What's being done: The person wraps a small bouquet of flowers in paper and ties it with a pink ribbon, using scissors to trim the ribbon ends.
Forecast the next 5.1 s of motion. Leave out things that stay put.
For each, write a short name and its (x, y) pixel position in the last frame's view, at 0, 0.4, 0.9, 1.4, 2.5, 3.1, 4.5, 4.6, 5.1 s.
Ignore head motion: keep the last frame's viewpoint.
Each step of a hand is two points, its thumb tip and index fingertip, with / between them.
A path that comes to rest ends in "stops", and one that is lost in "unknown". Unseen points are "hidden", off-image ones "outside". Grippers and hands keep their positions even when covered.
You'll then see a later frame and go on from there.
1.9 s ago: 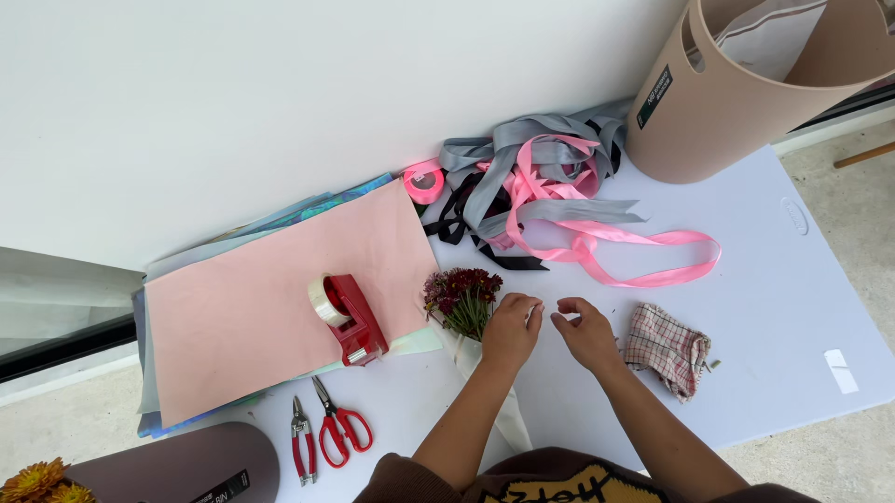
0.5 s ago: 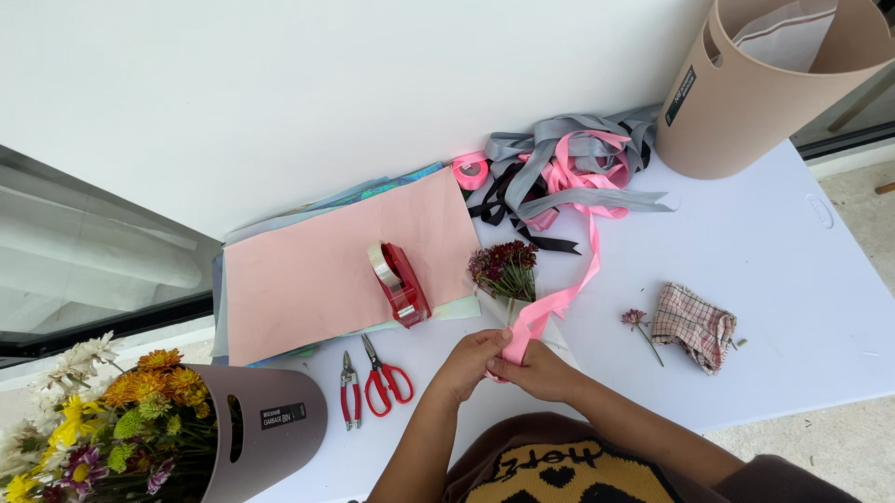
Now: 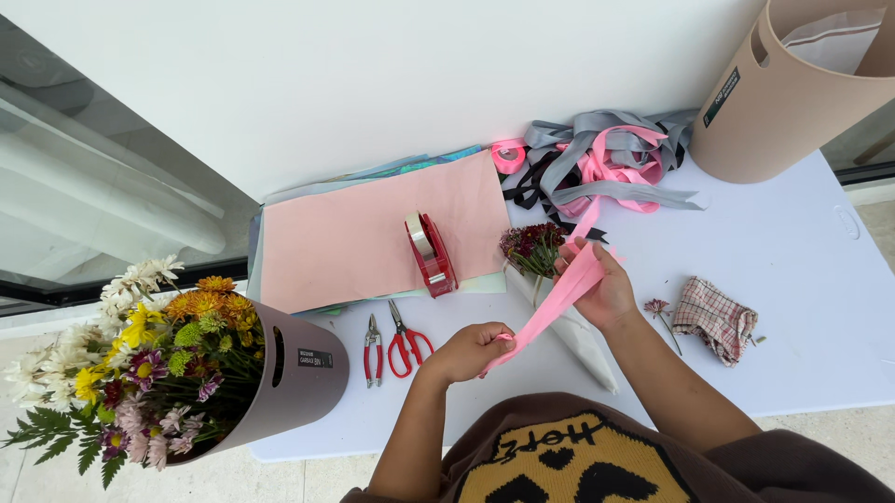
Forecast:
pink satin ribbon: (559, 298) (565, 331) (575, 317) (580, 306) (581, 283) (506, 283) (477, 304) (479, 299) (477, 319)
left hand: (508, 341)/(513, 351) (503, 298)/(486, 301) (555, 317)/(548, 327) (518, 361)/(512, 359) (571, 339)/(570, 337) (561, 286)/(543, 269) (542, 250)/(552, 249) (542, 252)/(552, 249) (529, 258)/(537, 259)
right hand: (596, 244)/(576, 239) (559, 294)/(545, 303) (560, 357)/(548, 352) (646, 191)/(625, 191) (581, 224)/(562, 223) (544, 290)/(529, 272) (544, 288)/(545, 270) (546, 278)/(540, 262) (546, 282)/(546, 263)

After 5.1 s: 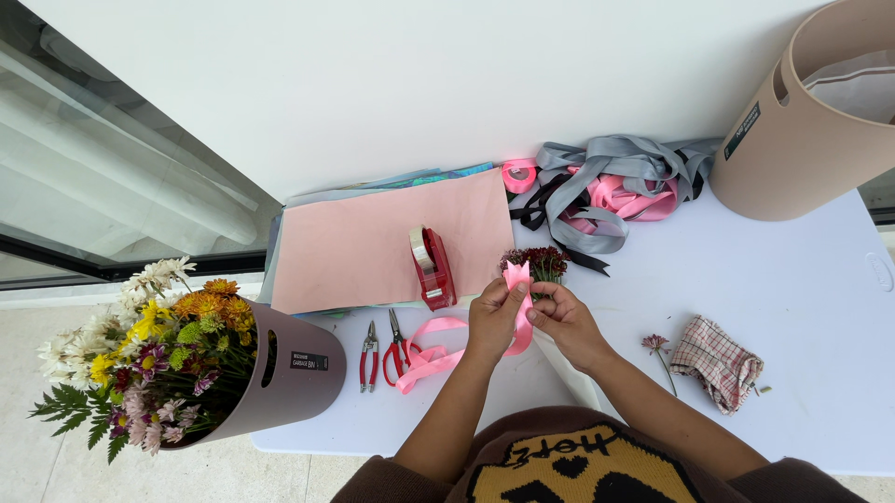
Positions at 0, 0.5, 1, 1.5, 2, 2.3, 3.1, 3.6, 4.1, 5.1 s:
pink satin ribbon: (454, 342) (458, 342) (460, 345) (524, 338) (511, 343) (521, 347) (484, 360) (499, 365) (518, 360) (504, 367)
left hand: (516, 286)/(524, 287) (515, 288)/(517, 310) (502, 276)/(515, 282) (538, 315)/(538, 303) (562, 374)/(569, 370) (611, 404)/(616, 379) (509, 340)/(517, 326) (561, 354)/(560, 341) (523, 317)/(527, 311) (529, 326)/(536, 331)
right hand: (529, 312)/(532, 292) (528, 329)/(529, 334) (523, 340)/(525, 341) (592, 264)/(578, 262) (664, 271)/(643, 260) (656, 293)/(637, 282) (573, 324)/(552, 340) (570, 322)/(556, 325) (573, 328)/(555, 337) (534, 348)/(540, 317)

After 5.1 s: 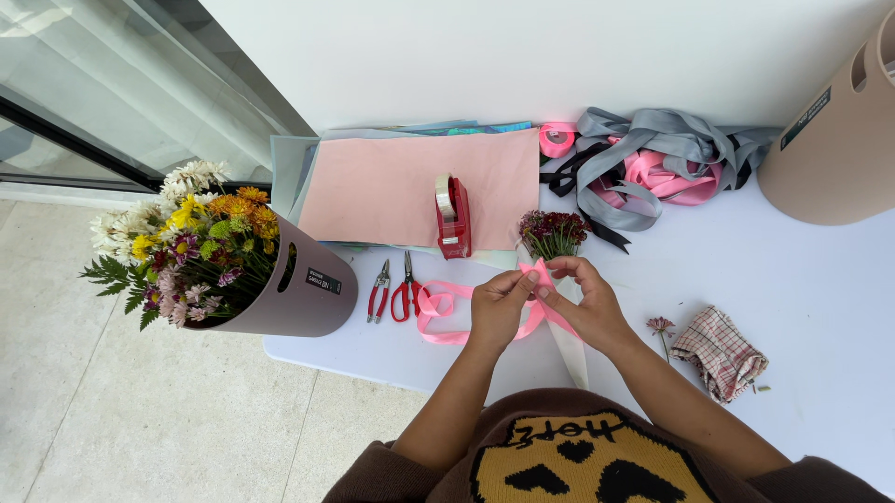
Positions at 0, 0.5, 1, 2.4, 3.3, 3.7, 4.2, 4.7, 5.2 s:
pink satin ribbon: (503, 307) (460, 306) (438, 233) (433, 336) (365, 308) (399, 291) (435, 302) (469, 307) (505, 292)
red loop-handled scissors: (407, 291) (407, 291) (407, 291) (407, 291) (425, 306) (472, 285) (504, 272) (544, 277) (588, 273)
left hand: (535, 273)/(541, 279) (409, 276)/(418, 269) (309, 232)/(317, 234) (439, 329)/(439, 297) (347, 282)/(345, 296) (383, 266)/(390, 266) (418, 278)/(424, 280) (449, 261)/(455, 284) (475, 257)/(489, 257)
right hand: (536, 293)/(548, 266) (476, 337)/(473, 347) (496, 231)/(486, 224) (429, 311)/(431, 306) (425, 315)/(434, 300) (465, 282)/(454, 292) (464, 284)/(473, 269) (504, 287)/(518, 272) (547, 297)/(559, 273)

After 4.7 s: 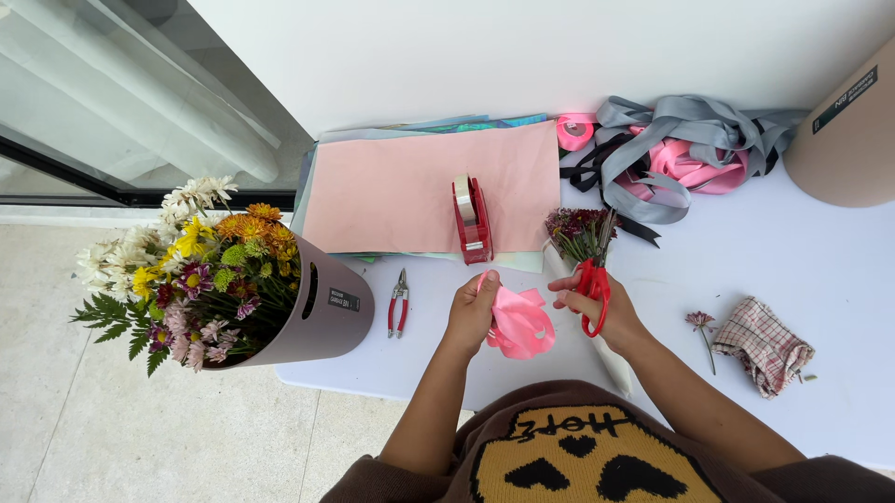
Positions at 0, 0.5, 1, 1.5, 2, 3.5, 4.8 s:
pink satin ribbon: (519, 321) (558, 304) (579, 308) (582, 316) (586, 315) (533, 268) (537, 296)
red loop-handled scissors: (594, 284) (649, 277) (670, 260) (641, 276) (657, 262) (619, 317) (602, 312)
left hand: (493, 274)/(500, 298) (523, 268)/(538, 267) (580, 312)/(577, 319) (562, 290)/(545, 279) (586, 300)/(588, 290) (514, 282)/(532, 278) (523, 306)/(529, 313)
right hand: (558, 299)/(569, 281) (606, 307)/(615, 279) (631, 290)/(634, 265) (603, 300)/(614, 275) (609, 288)/(621, 261) (654, 281)/(593, 355) (638, 288)/(594, 341)

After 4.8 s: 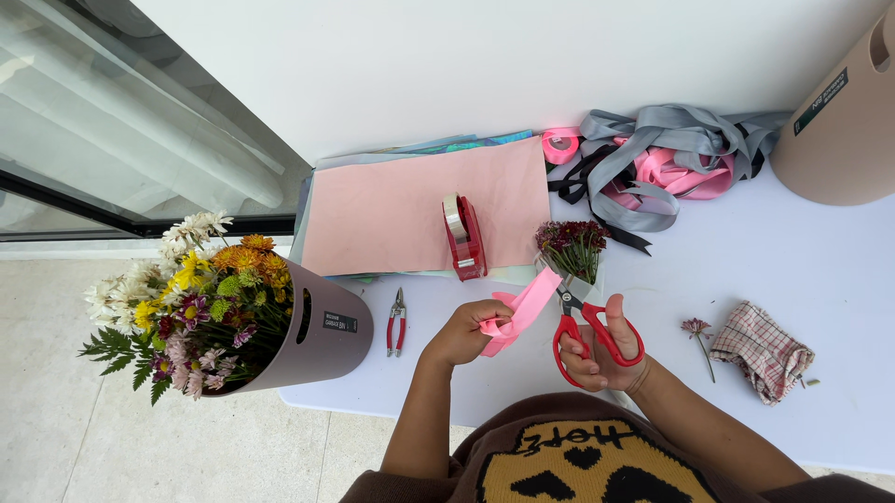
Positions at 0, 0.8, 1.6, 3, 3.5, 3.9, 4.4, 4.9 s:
pink satin ribbon: (520, 312) (455, 320) (421, 324) (527, 321) (512, 325) (541, 351) (558, 368) (558, 368)
pink satin ribbon piece: hidden hidden hidden (602, 286) (636, 249) (587, 342) (538, 282) (641, 138)
red loop-handled scissors: (587, 324) (538, 320) (491, 334) stops
left hand: (507, 322)/(514, 329) (447, 318)/(457, 315) (403, 311)/(410, 314) (509, 282)/(514, 270) (489, 295)/(492, 288) (511, 331)/(474, 299) (525, 273)/(531, 273) (645, 104)/(653, 95)
right hand: (622, 299)/(581, 354) (516, 319)/(535, 339) (508, 352)/(513, 343) (686, 243)/(674, 250) (688, 240)/(667, 234) (573, 308)/(566, 307) (532, 307)/(536, 282) (678, 179)/(666, 179)

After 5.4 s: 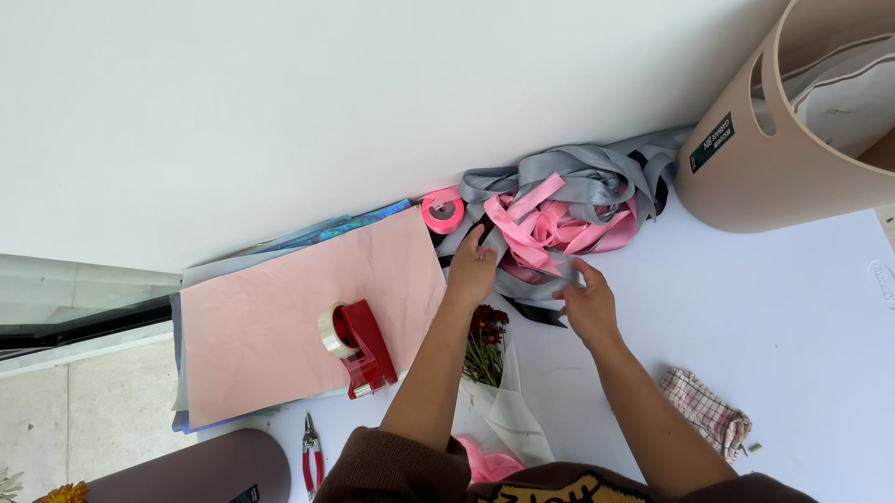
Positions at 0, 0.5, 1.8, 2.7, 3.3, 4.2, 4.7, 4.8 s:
pink satin ribbon: (488, 462) (497, 466) (489, 437) (543, 441) (534, 441) (494, 449) (508, 433) (507, 455)
left hand: (492, 248)/(481, 226) (469, 486)/(469, 450) outside (458, 472)/(449, 453) (546, 478)/(543, 473) outside outside/(451, 499) outside/(455, 497)
right hand: (570, 293)/(579, 264) (507, 482)/(507, 464) (583, 456)/(578, 460) (605, 412)/(613, 408) (560, 444)/(556, 442) (495, 462)/(475, 457) (481, 483)/(468, 489) outside

